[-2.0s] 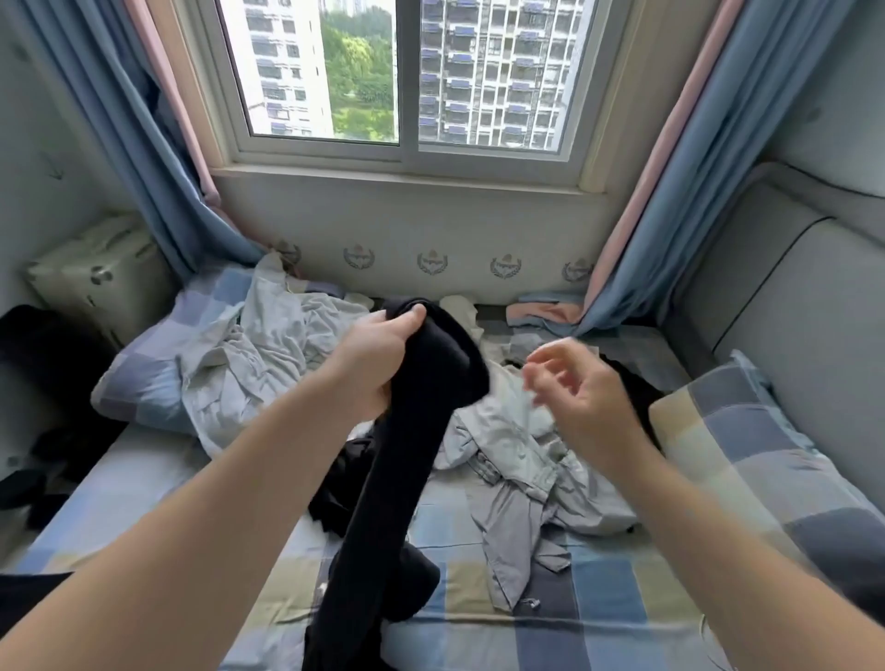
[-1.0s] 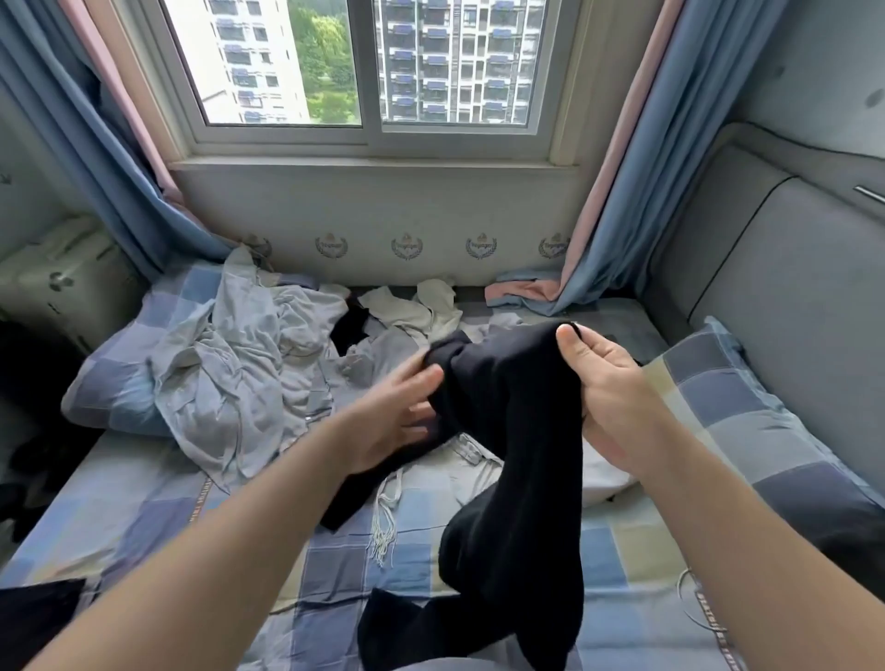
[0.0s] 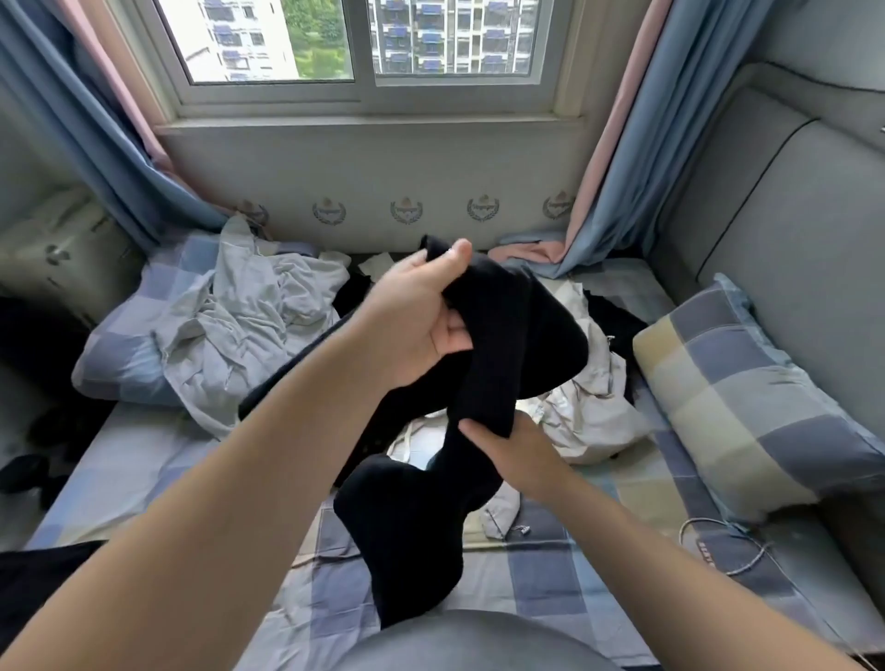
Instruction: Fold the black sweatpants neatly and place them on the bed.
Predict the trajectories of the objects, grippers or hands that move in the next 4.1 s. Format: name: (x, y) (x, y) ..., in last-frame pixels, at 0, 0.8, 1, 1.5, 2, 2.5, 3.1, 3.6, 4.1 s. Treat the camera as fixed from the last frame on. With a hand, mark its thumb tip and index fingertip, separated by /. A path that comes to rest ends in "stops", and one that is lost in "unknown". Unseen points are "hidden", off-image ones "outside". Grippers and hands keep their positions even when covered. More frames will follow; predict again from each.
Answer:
black sweatpants: (463, 415) (540, 506) (539, 486) (440, 485) (443, 485) (554, 468) (445, 489) (474, 466) (481, 464)
left hand: (468, 247)/(481, 260) (543, 438)/(534, 416) (515, 410)/(493, 421) (449, 301)/(461, 327) (366, 320)/(361, 318) (481, 422)/(489, 426) (443, 300)/(449, 333) (390, 330)/(385, 358) (440, 367)/(450, 370)
right hand: (460, 421)/(464, 421) (607, 344)/(555, 360) (634, 345)/(592, 359) (518, 410)/(531, 389) (509, 398)/(506, 388) (585, 311)/(565, 307) (456, 444)/(455, 386) (536, 352)/(522, 345) (559, 364)/(554, 360)

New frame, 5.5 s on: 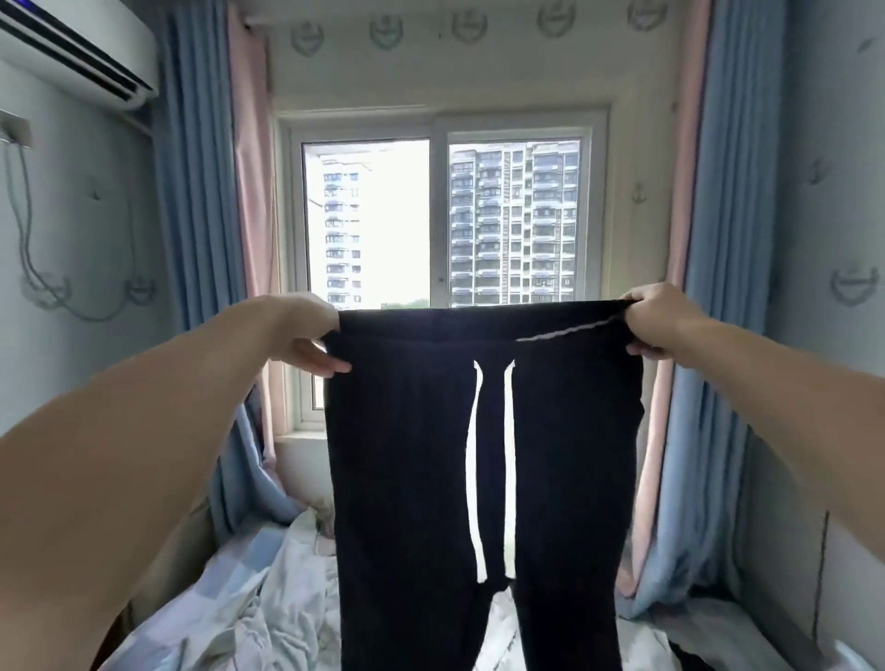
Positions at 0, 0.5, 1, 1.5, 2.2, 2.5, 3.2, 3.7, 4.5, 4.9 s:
black sweatpants: (487, 477) (478, 374) (475, 361) (488, 381) (349, 375) (286, 376) (102, 632) hidden outside outside
left hand: (328, 339)/(339, 347) (383, 249)/(362, 190) (342, 181)/(321, 196) (459, 194)/(465, 205) (315, 208)/(334, 215) (261, 238)/(274, 228) outside outside (368, 636)/(368, 618) outside/(366, 659)
right hand: (638, 318)/(613, 322) (604, 228)/(617, 190) (594, 162)/(609, 189) (483, 190)/(488, 198) (398, 230)/(369, 277) (327, 243)/(346, 260) (198, 122)/(268, 169) unknown

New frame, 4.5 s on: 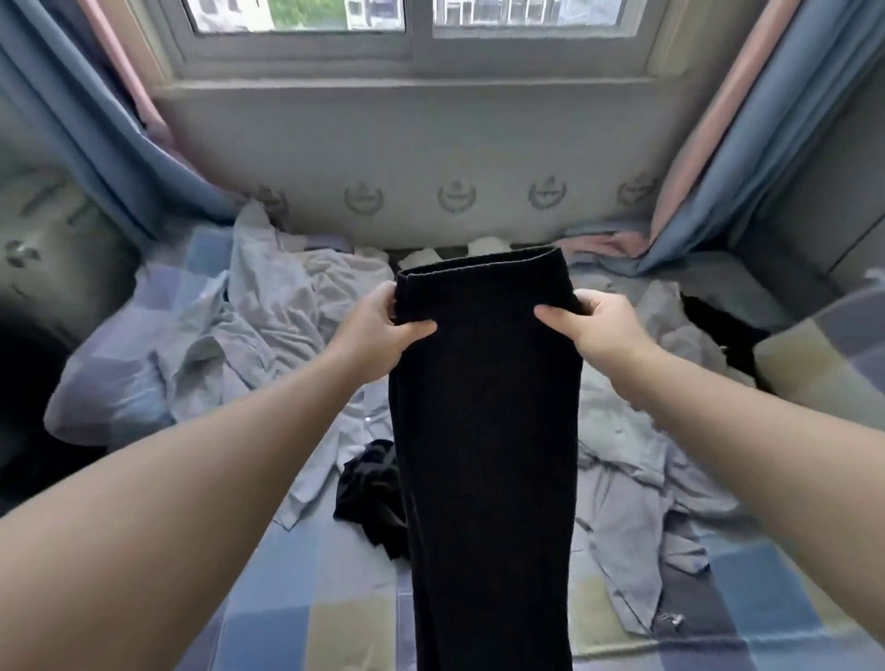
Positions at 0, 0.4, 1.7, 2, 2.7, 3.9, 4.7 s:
black sweatpants: (487, 463) (455, 457) outside outside outside outside outside
left hand: (439, 325)/(428, 302) (420, 364)/(398, 345) outside outside outside unknown
right hand: (534, 310)/(533, 313) (469, 357)/(482, 337) outside outside outside unknown

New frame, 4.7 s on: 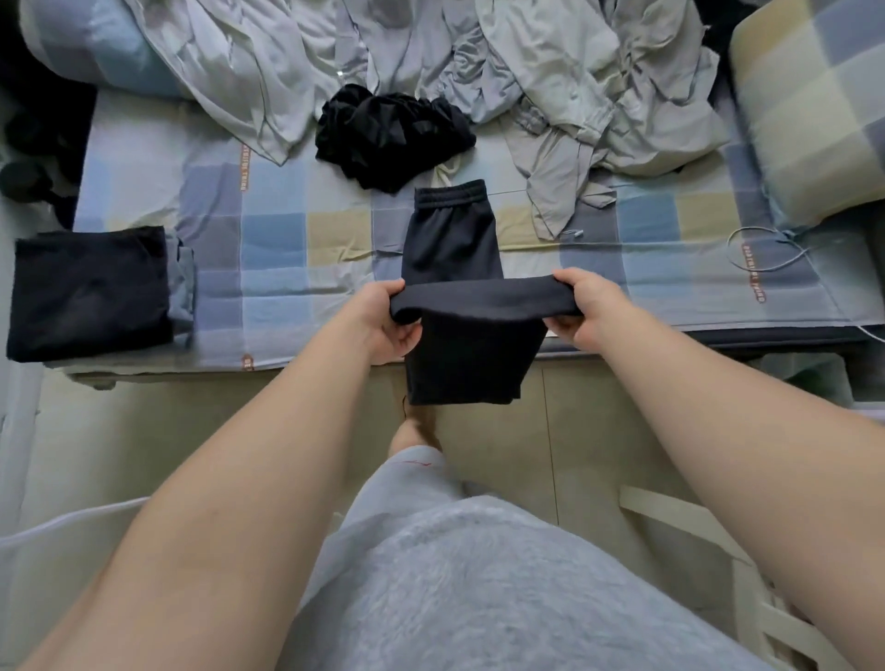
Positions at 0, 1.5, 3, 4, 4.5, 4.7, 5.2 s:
black sweatpants: (467, 304) (457, 289) (465, 297) (461, 309) (465, 307) (432, 280) (192, 251)
left hand: (409, 289)/(417, 298) (430, 366)/(398, 369) (413, 247)/(420, 260) (437, 294)/(403, 297) (429, 273)/(416, 292) (385, 247)/(375, 265) (84, 228)/(92, 239)
right hand: (546, 273)/(552, 284) (494, 364)/(515, 354) (510, 242)/(509, 245) (487, 287)/(507, 288) (486, 271)/(494, 274) (457, 235)/(469, 237) (182, 214)/(211, 212)

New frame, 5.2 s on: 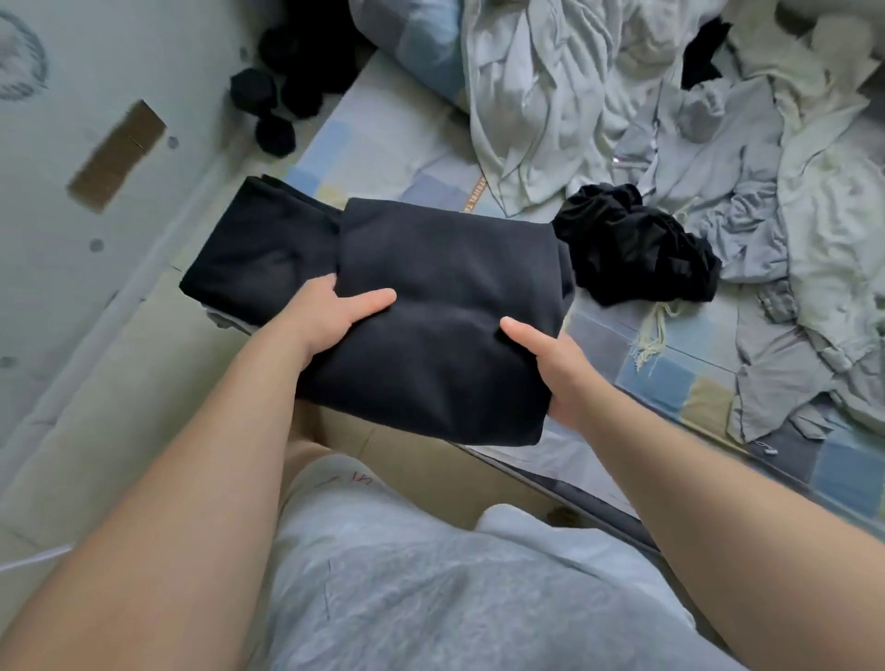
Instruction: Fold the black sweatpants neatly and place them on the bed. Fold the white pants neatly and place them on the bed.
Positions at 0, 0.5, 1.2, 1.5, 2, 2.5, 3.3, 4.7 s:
black sweatpants: (442, 321) (276, 215) (283, 242) (299, 257) (310, 246) stops
white pants: (823, 221) (823, 221) (823, 221) (823, 221) (823, 221) (823, 221) (823, 221) (819, 250)
left hand: (397, 290)/(377, 283) (234, 180)/(230, 180) (270, 234)/(280, 203) (286, 254)/(293, 220) (272, 219)/(280, 193) (488, 245)/(497, 181) outside (808, 302)/(815, 306)
right hand: (496, 322)/(505, 314) (304, 227)/(328, 234) (275, 270)/(303, 232) (291, 284)/(317, 250) (284, 257)/(311, 233) (566, 386)/(625, 320) outside (867, 352)/(855, 347)

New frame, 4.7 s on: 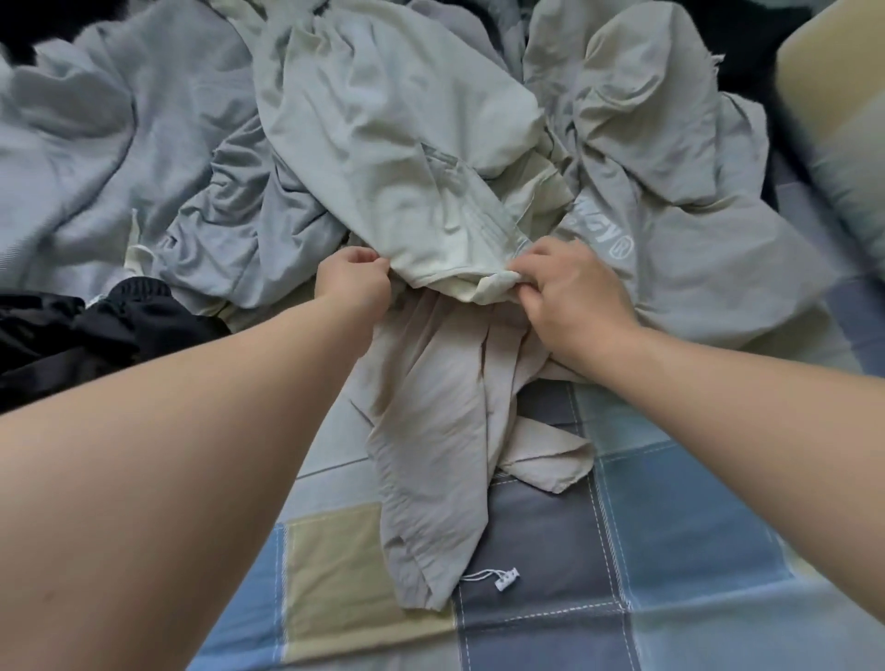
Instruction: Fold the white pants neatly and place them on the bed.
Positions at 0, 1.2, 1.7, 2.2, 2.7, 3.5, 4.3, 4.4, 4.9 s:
white pants: (415, 159) (337, 539) (365, 469) hidden hidden hidden hidden hidden hidden
left hand: (382, 261)/(390, 261) outside/(233, 622) (315, 498)/(334, 472) unknown
right hand: (518, 281)/(507, 281) (311, 520)/(398, 422) (324, 372)/(346, 385) unknown

